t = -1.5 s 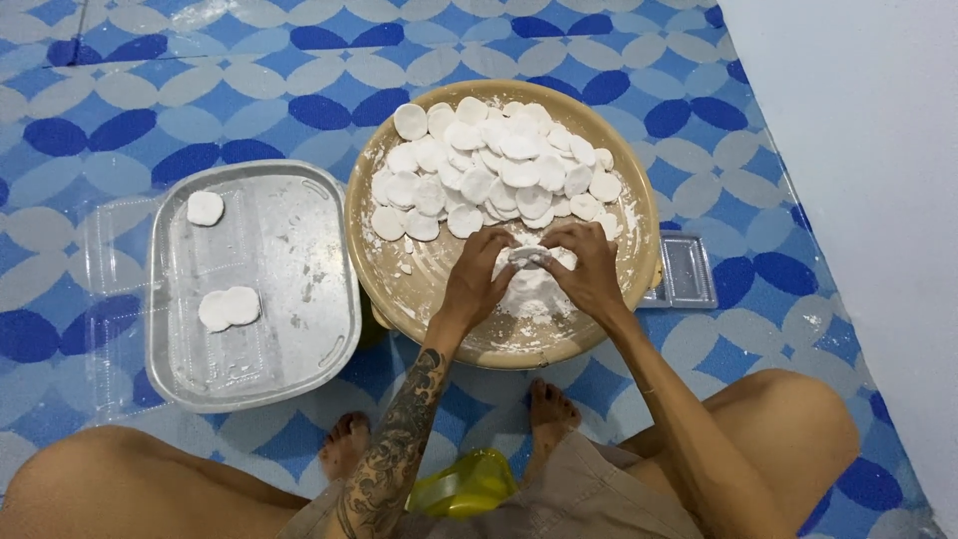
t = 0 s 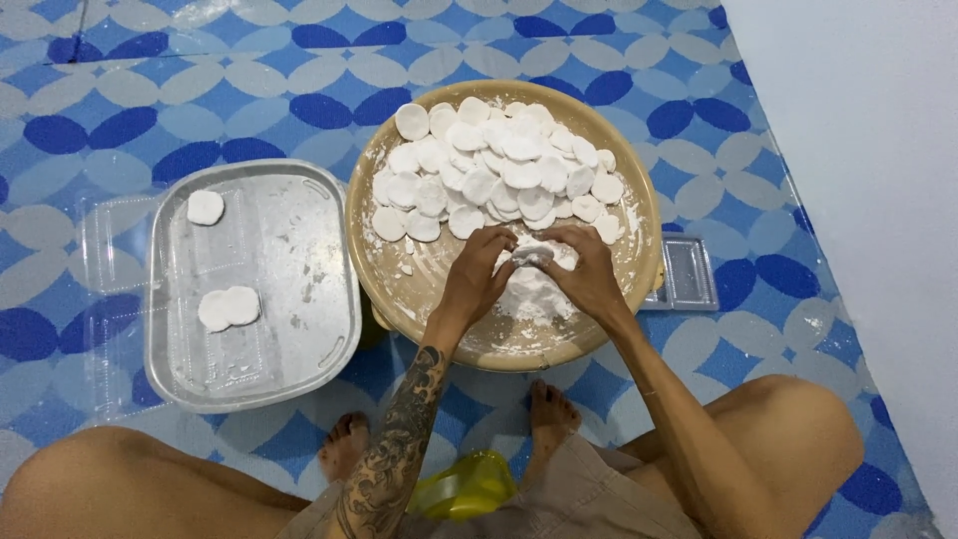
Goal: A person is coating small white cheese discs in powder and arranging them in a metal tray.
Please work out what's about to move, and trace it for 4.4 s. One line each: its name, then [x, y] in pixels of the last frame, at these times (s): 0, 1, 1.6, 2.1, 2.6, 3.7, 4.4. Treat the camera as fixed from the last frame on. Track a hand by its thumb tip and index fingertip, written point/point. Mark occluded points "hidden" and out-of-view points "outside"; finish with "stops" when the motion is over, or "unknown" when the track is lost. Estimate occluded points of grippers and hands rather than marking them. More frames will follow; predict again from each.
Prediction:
left hand: [513, 264]/[513, 254] [514, 262]/[516, 250] [516, 250]/[513, 219] [507, 235]/[522, 227] [517, 249]/[517, 244] [521, 252]/[518, 246] [508, 252]/[506, 250]

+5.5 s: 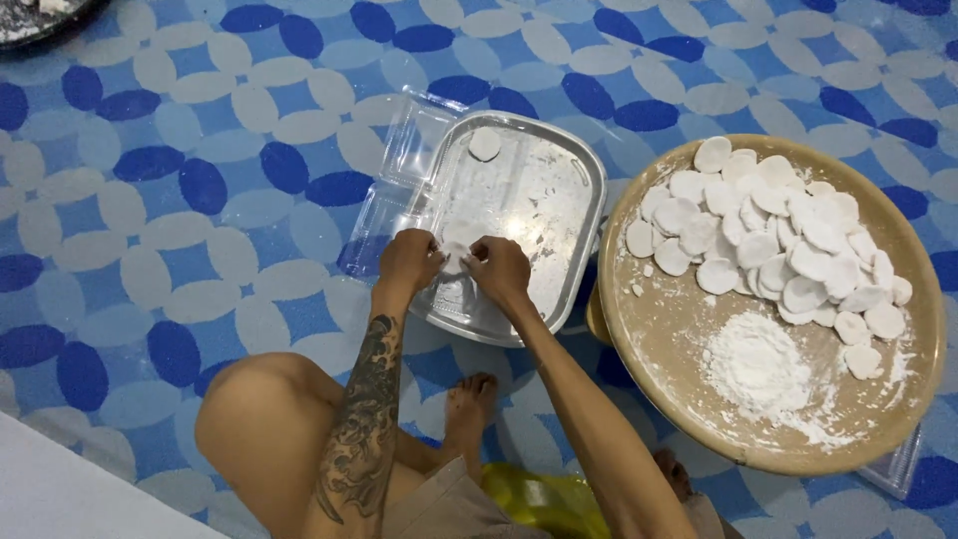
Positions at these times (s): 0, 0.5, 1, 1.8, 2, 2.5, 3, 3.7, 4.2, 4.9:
white cheese disc: [717, 275] [717, 275] [717, 275] [717, 275] [719, 276] [724, 276] [729, 278] [750, 307] [773, 344] [773, 348]
left hand: [439, 258]/[434, 255] [433, 255]/[428, 253] [435, 254]/[427, 250] [580, 265]/[574, 254] [641, 278]/[642, 262] [700, 289]/[713, 255] [707, 281]/[705, 267] [700, 311]/[715, 286] [708, 331]/[730, 310] [699, 346]/[718, 324]
right hand: [467, 261]/[472, 254] [467, 266]/[472, 263] [471, 269]/[477, 264] [605, 270]/[610, 260] [685, 290]/[697, 269] [725, 304]/[729, 289] [738, 305]/[750, 287] [763, 321]/[768, 314] [777, 361]/[782, 355] [777, 360]/[781, 339]

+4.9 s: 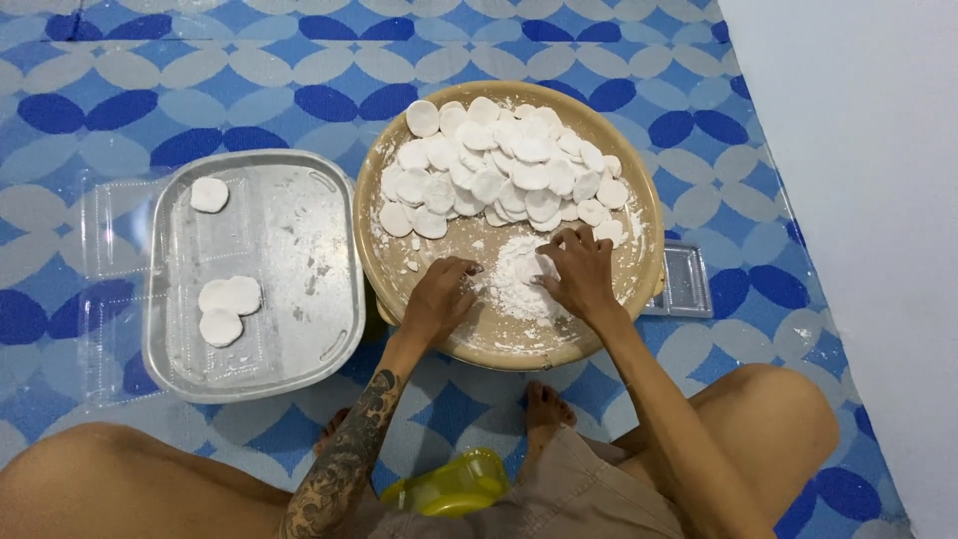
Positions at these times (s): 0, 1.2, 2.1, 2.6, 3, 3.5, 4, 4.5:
white cheese disc: [536, 266] [537, 268] [538, 268] [532, 259] [533, 255] [534, 252] [537, 251] [539, 245]
left hand: [471, 297]/[475, 271] [464, 288]/[470, 266] [464, 290]/[472, 268] [518, 275]/[520, 253] [515, 260]/[520, 248] [521, 264]/[524, 239] [519, 259]/[522, 247] [521, 260]/[522, 248]
right hand: [546, 274]/[542, 255] [544, 274]/[545, 267] [538, 286]/[538, 260] [543, 262]/[548, 250] [545, 264]/[546, 249] [548, 260]/[548, 249] [546, 259]/[548, 246] [547, 252]/[551, 244]

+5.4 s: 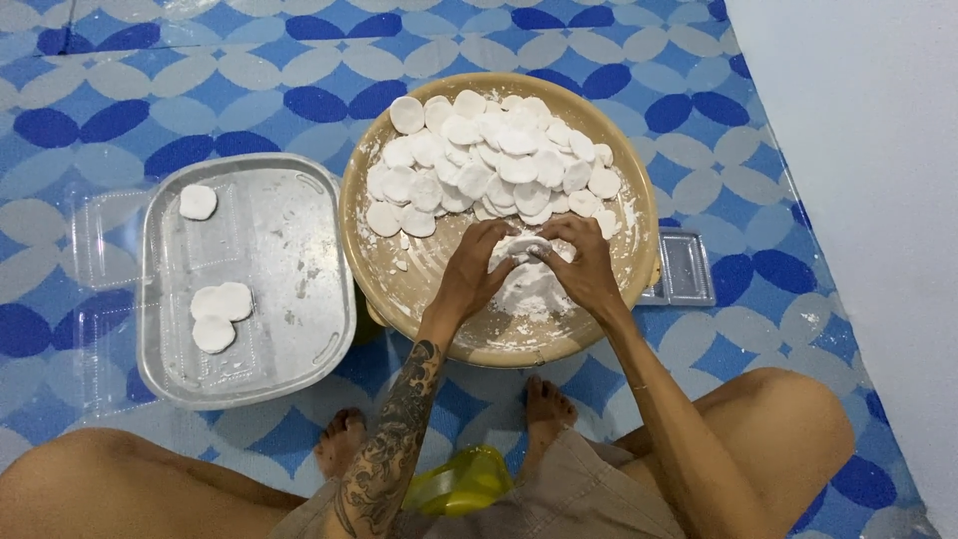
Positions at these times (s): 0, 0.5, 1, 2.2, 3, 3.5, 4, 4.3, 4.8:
white cheese disc: [527, 247] [525, 243] [528, 245] [528, 241] [313, 266] [254, 319] [258, 337] [252, 339] [251, 330]
left hand: [511, 260]/[512, 242] [510, 256]/[511, 234] [509, 257]/[512, 243] [512, 256]/[509, 242] [299, 281]/[290, 276] [237, 331]/[232, 326] [238, 343]/[227, 340] [226, 337]/[215, 337] [405, 279]/[395, 266]
right hand: [531, 252]/[534, 242] [533, 251]/[537, 241] [537, 253]/[541, 244] [535, 259]/[542, 238] [334, 269]/[338, 250] [276, 316]/[277, 305] [274, 326]/[276, 311] [273, 325]/[270, 311] [441, 258]/[446, 251]

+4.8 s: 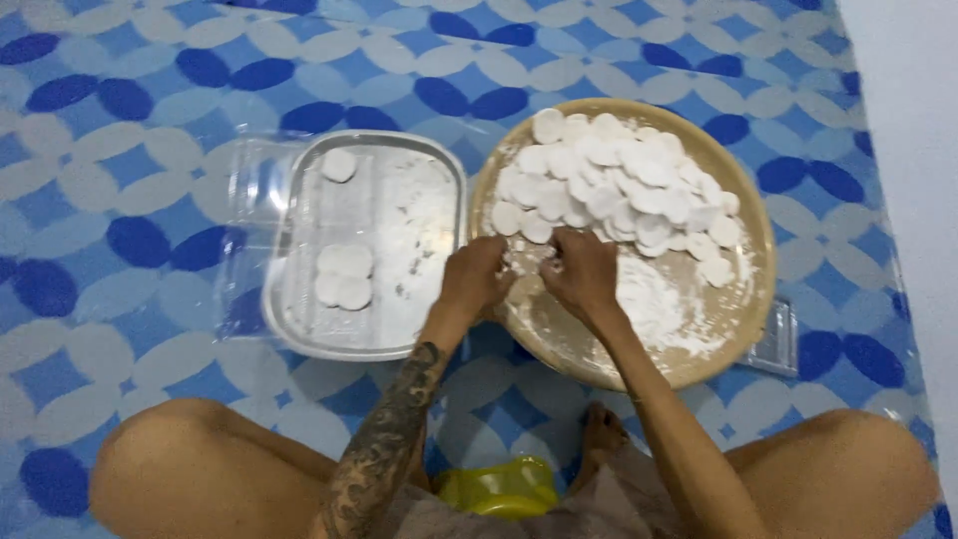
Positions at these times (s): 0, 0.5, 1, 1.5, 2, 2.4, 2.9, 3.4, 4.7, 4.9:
white cheese disc: [603, 199] [603, 199] [615, 177] [597, 200] [622, 284] [624, 292] [620, 294] [620, 290] [627, 281] [630, 278]
left hand: [508, 274]/[502, 259] [581, 248]/[577, 225] [578, 209]/[610, 178] [575, 208]/[583, 205] [605, 275]/[604, 265] [572, 296]/[578, 280] [568, 299]/[575, 285] [567, 298]/[576, 281] [602, 293]/[605, 279] [611, 287]/[618, 265]
right hand: [548, 262]/[554, 256] [616, 279]/[617, 257] [618, 260]/[618, 242] [626, 253]/[628, 232] [632, 297]/[632, 291] [617, 302]/[624, 283] [607, 307]/[620, 289] [614, 301]/[616, 290] [639, 293]/[639, 277] [640, 293]/[640, 282]

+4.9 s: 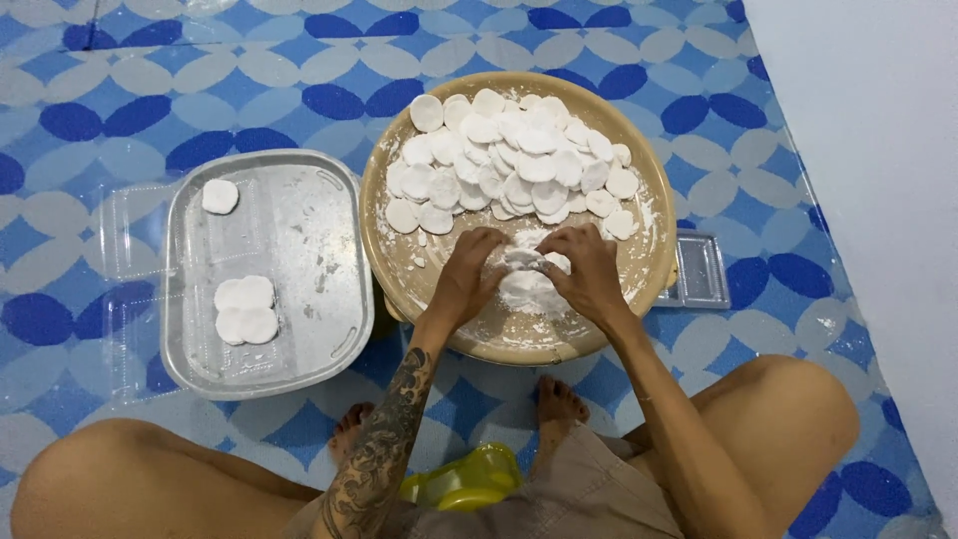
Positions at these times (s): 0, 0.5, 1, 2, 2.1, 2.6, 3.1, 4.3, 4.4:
white cheese disc: [522, 259] [524, 254] [525, 251] [525, 246] [527, 241] stops
left hand: [509, 271]/[510, 249] [513, 269]/[513, 246] [515, 257]/[515, 242] [511, 247]/[513, 231] [517, 250]/[512, 232] [521, 249]/[512, 224] stops
right hand: [543, 270]/[541, 259] [541, 260]/[539, 249] [536, 259]/[538, 246] [530, 252]/[531, 246] [532, 250]/[534, 239] stops

